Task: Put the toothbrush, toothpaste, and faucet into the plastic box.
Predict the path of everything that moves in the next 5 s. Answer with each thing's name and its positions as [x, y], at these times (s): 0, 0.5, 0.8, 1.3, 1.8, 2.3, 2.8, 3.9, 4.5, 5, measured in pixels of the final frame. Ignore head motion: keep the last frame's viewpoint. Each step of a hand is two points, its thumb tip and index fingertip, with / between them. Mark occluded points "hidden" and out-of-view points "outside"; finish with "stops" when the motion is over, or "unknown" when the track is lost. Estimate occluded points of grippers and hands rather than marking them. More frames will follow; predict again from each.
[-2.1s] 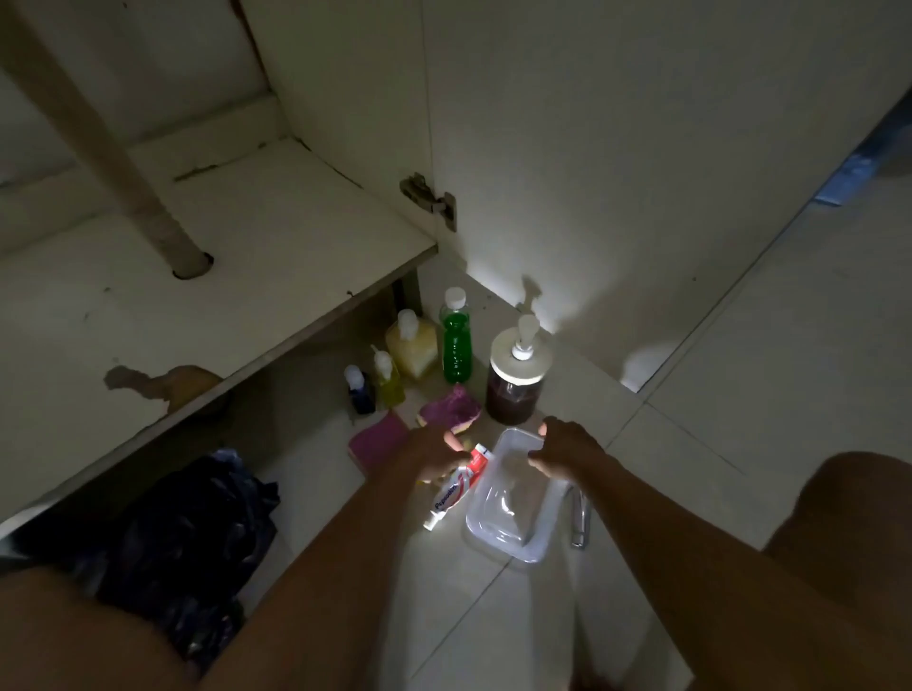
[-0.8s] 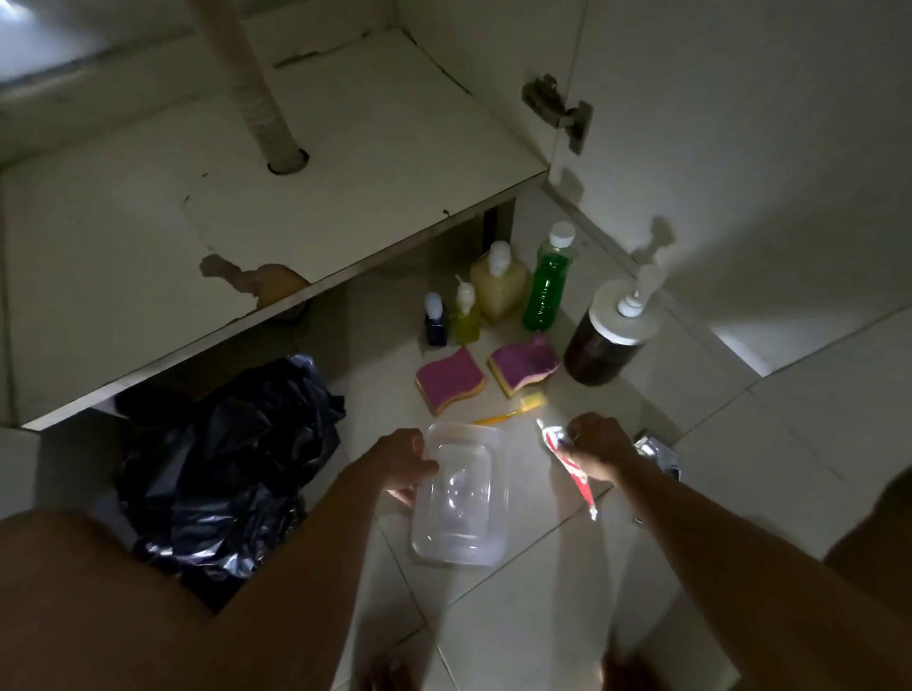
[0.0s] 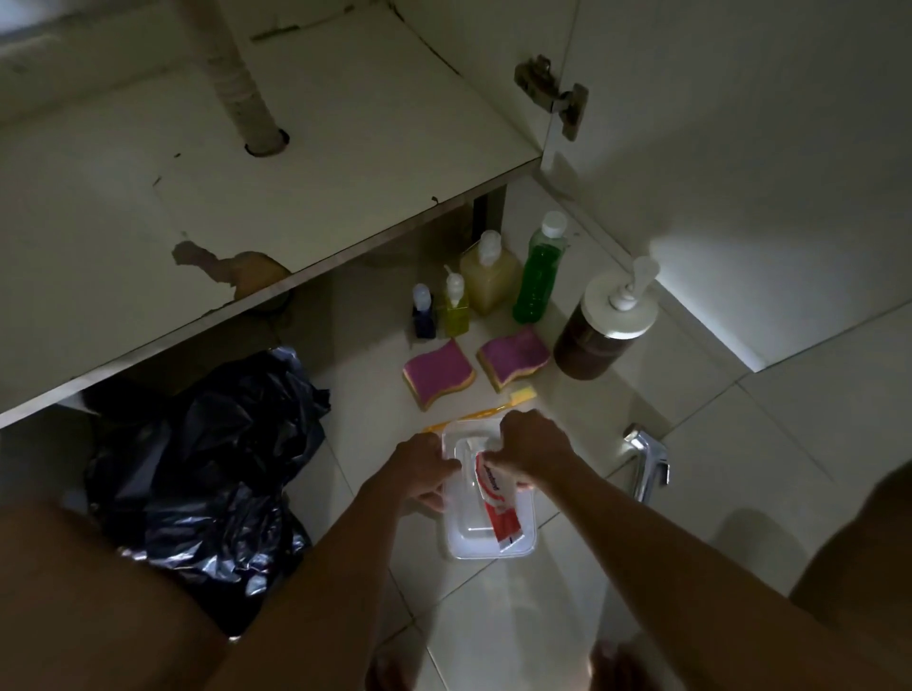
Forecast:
clear plastic box: [487, 493] [483, 488] [481, 486] [492, 476] [492, 470] [496, 469] [503, 463] [510, 463] [509, 449] [548, 224]
red and white toothpaste tube: [496, 499] [503, 480] stops
yellow toothbrush: [482, 413] [482, 413] [531, 429] [511, 391] [516, 475] [531, 496] [543, 470] stops
chrome faucet sprayer: [648, 462] [648, 462] [648, 462] [648, 462] [648, 462] [648, 462] [648, 462] [519, 455] outside outside
left hand: [458, 463]/[450, 459] [456, 461]/[448, 457] [455, 457]/[447, 453] [464, 450]/[455, 447] [458, 447]/[447, 445] [465, 449]/[454, 444] [471, 445]/[460, 436] [474, 434]/[477, 434] [463, 417]/[472, 433] [369, 75]/[392, 171]
right hand: [485, 452]/[508, 432] [533, 416]/[520, 400] [559, 438]/[562, 424] [534, 364]/[538, 356] [508, 433]/[513, 418] [503, 435]/[512, 424] [604, 441]/[636, 410] [503, 431]/[502, 419] [551, 432]/[536, 421] [734, 131]/[640, 173]

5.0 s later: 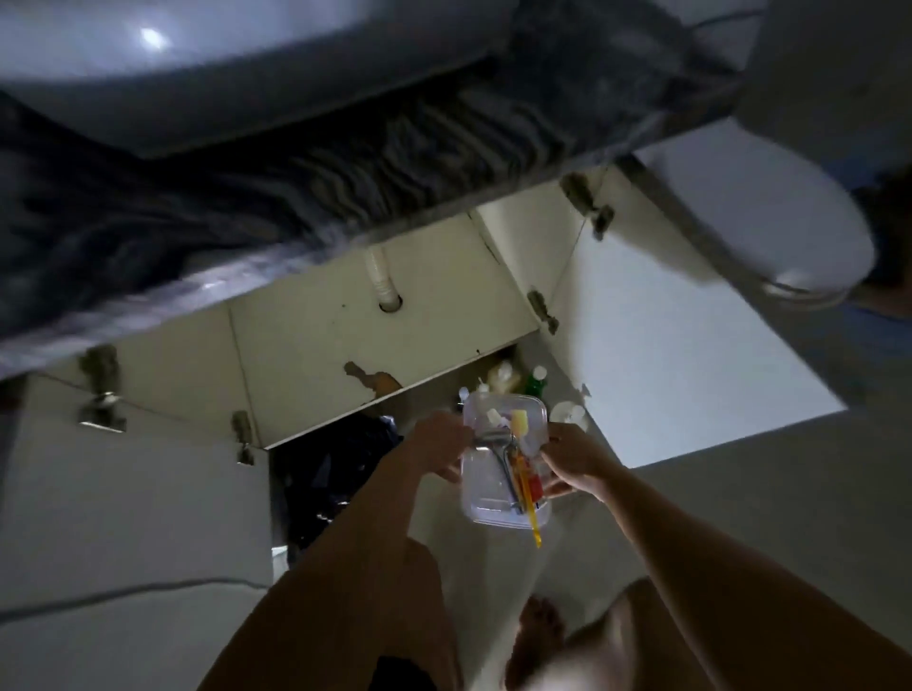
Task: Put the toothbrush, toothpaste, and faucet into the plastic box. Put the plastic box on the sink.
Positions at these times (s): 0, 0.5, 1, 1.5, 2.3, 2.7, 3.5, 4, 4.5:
clear plastic box: [504, 460] [423, 352] outside outside outside outside outside hidden hidden
left hand: [471, 436]/[472, 444] [319, 315]/[336, 345] outside outside outside outside [519, 283]/[515, 278] [560, 376]/[553, 355] [539, 438]/[542, 402]
right hand: [545, 449]/[533, 440] [534, 285]/[516, 298] outside outside outside outside [730, 318]/[691, 310] [633, 395]/[630, 377] [553, 448]/[591, 411]

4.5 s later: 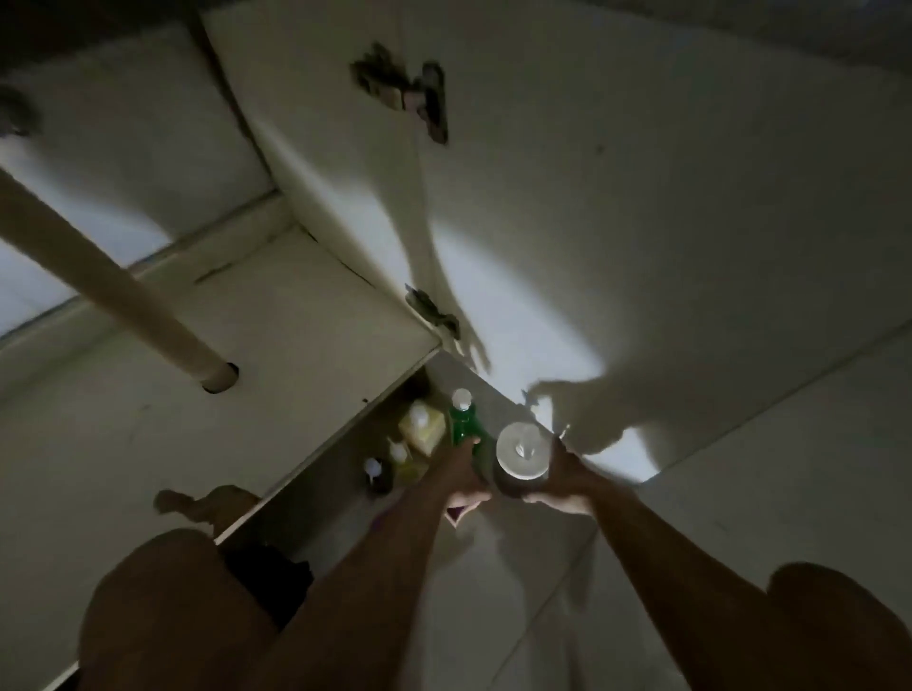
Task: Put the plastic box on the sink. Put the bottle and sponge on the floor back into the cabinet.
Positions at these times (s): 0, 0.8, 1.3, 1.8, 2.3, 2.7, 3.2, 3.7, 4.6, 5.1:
large pump bottle of dark liquid: [522, 459] [479, 461] [343, 325] [304, 264] [301, 240] [299, 233] stops
green bottle with white cap: [465, 422] [465, 422] [465, 422] [465, 422] [465, 422] [465, 422] [465, 422] [465, 422] [479, 416] [390, 316]
cream pump bottle: [422, 426] [422, 426] [422, 426] [422, 426] [422, 426] [422, 426] [422, 426] [422, 426] [440, 414] [349, 316]
left hand: [490, 498]/[478, 443] [488, 490]/[475, 415] [349, 343]/[331, 288] [320, 277]/[286, 246] [305, 248]/[271, 240] [300, 252]/[269, 233] [358, 290]/[354, 278] [437, 427]/[437, 393] [446, 427]/[424, 399] [360, 316]/[327, 285]
right hand: [513, 505]/[547, 429] [466, 469]/[479, 411] [305, 321]/[339, 248] [293, 266]/[302, 226] [317, 245]/[303, 202] [319, 255]/[302, 210] [403, 332]/[389, 301] [465, 432]/[471, 382] [458, 421]/[473, 387] [366, 310]/[381, 260]

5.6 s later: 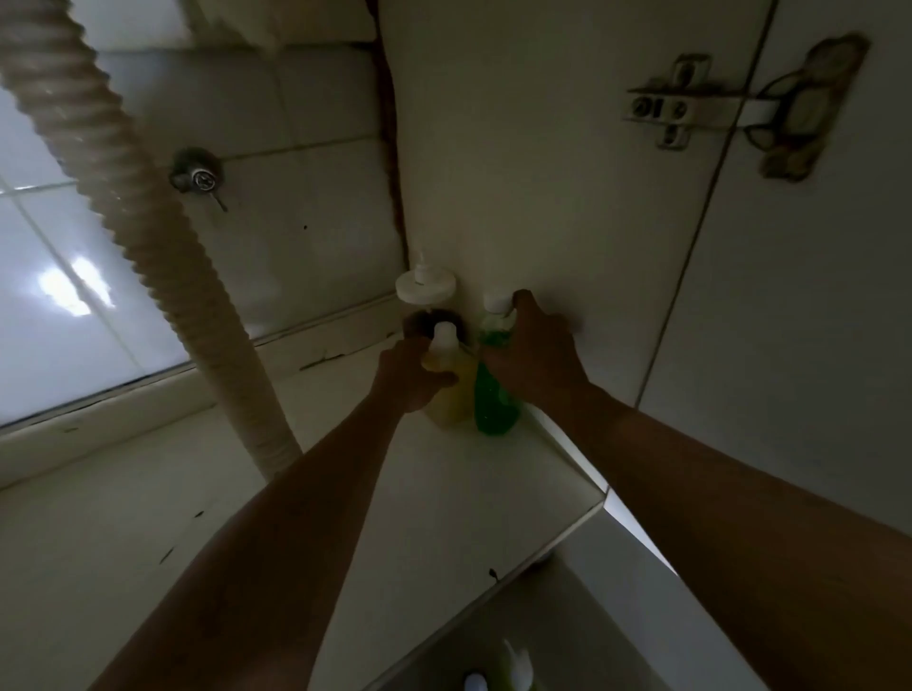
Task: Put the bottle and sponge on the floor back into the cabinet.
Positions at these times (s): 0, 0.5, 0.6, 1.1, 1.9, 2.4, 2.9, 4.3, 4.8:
cream pump bottle: [449, 379] [454, 360] stops
small dark blue pump bottle: [475, 682] [475, 682] [475, 682] [475, 682] [475, 682] [475, 682] outside [471, 463] [484, 434]
small yellow pump bottle: [519, 670] [519, 670] [519, 670] [519, 670] [519, 670] [513, 663] [537, 668] [528, 457] [531, 438]
left hand: [458, 374]/[430, 335] [471, 368]/[432, 324] [473, 373]/[436, 322] [460, 380]/[440, 334] [501, 584]/[514, 583] outside outside [478, 482]/[460, 463] [487, 454]/[469, 433]
right hand: [474, 342]/[502, 304] [472, 344]/[501, 308] [470, 343]/[501, 307] [476, 341]/[503, 299] [577, 617]/[579, 594] outside/[513, 633] outside/[552, 623] [518, 483]/[540, 446] [526, 464]/[552, 448]

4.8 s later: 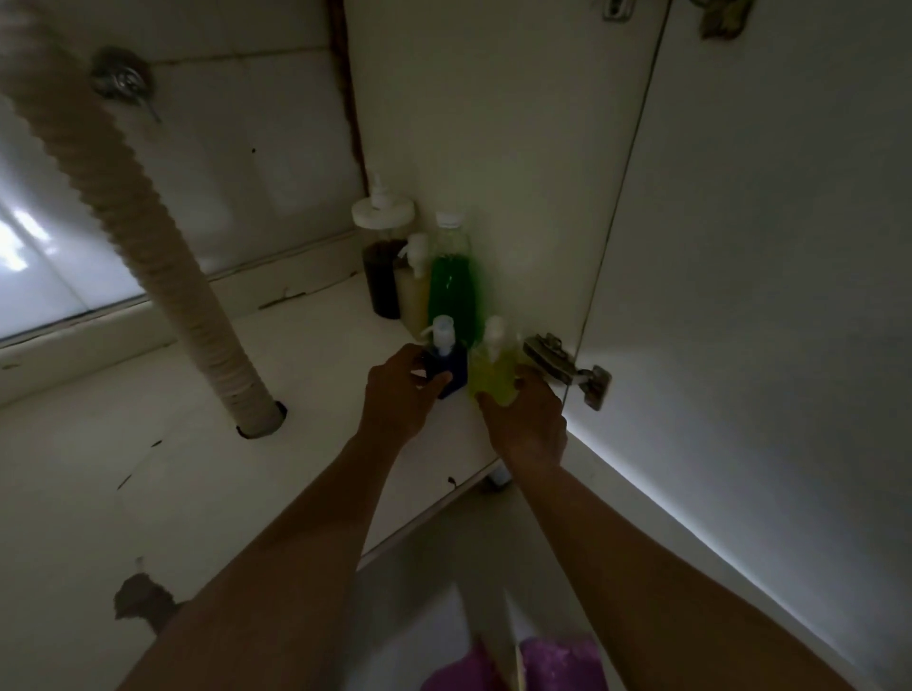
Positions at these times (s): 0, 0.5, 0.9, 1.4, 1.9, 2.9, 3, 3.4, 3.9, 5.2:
small dark blue pump bottle: [445, 360] [460, 344] [467, 338] [470, 336] [476, 330] stops
purple and yellow sponge: [465, 672] [465, 672] [465, 672] [465, 672] [465, 672] [465, 672] [465, 672] [465, 672] [481, 688] [469, 552]
darker purple and yellow sponge: [561, 665] [561, 665] [561, 665] [561, 665] [561, 665] [561, 665] [561, 665] [561, 665] [555, 690] [569, 606]
left hand: [448, 378]/[430, 359] [467, 377]/[440, 357] [470, 374]/[448, 355] [473, 370]/[453, 349] [507, 378]/[482, 363] [452, 403]/[457, 390] [460, 437]/[467, 431] outside/[463, 635] outside/[462, 677] [480, 591]/[449, 513]
right hand: [484, 384]/[512, 370] [494, 377]/[517, 367] [492, 381]/[520, 368] [493, 388]/[529, 363] [496, 384]/[513, 377] [498, 405]/[511, 388] [520, 448]/[518, 431] outside/[559, 635] outside/[542, 627] [545, 599]/[545, 585]

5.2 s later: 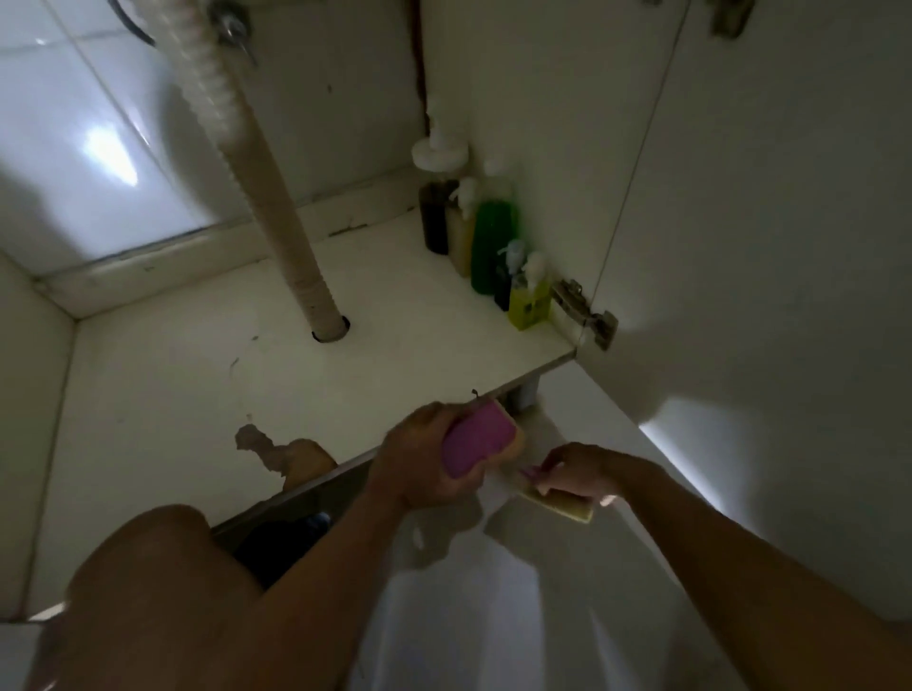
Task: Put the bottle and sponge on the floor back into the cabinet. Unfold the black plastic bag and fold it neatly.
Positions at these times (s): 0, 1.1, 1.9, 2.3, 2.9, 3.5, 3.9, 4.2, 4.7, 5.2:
purple and yellow sponge: [480, 439] [429, 347] [446, 346] stops
darker purple and yellow sponge: [556, 494] [437, 320] stops
black plastic bag: [278, 544] [278, 544] [278, 544] [278, 544] [278, 544] outside outside outside outside outside
left hand: [485, 465]/[469, 412] [447, 361]/[398, 295] [444, 374]/[391, 288] [385, 363]/[362, 344] [204, 685]/[192, 669] outside/[178, 662] outside outside outside [18, 671]/outside
right hand: [536, 484]/[540, 478] [441, 335]/[428, 300] [452, 329]/[430, 286] [461, 349]/[449, 353] [312, 604]/[300, 586] [296, 670]/[304, 665] [256, 647]/[254, 554] [249, 653]/[243, 598] [254, 625]/[274, 588] [291, 561]/[276, 548]

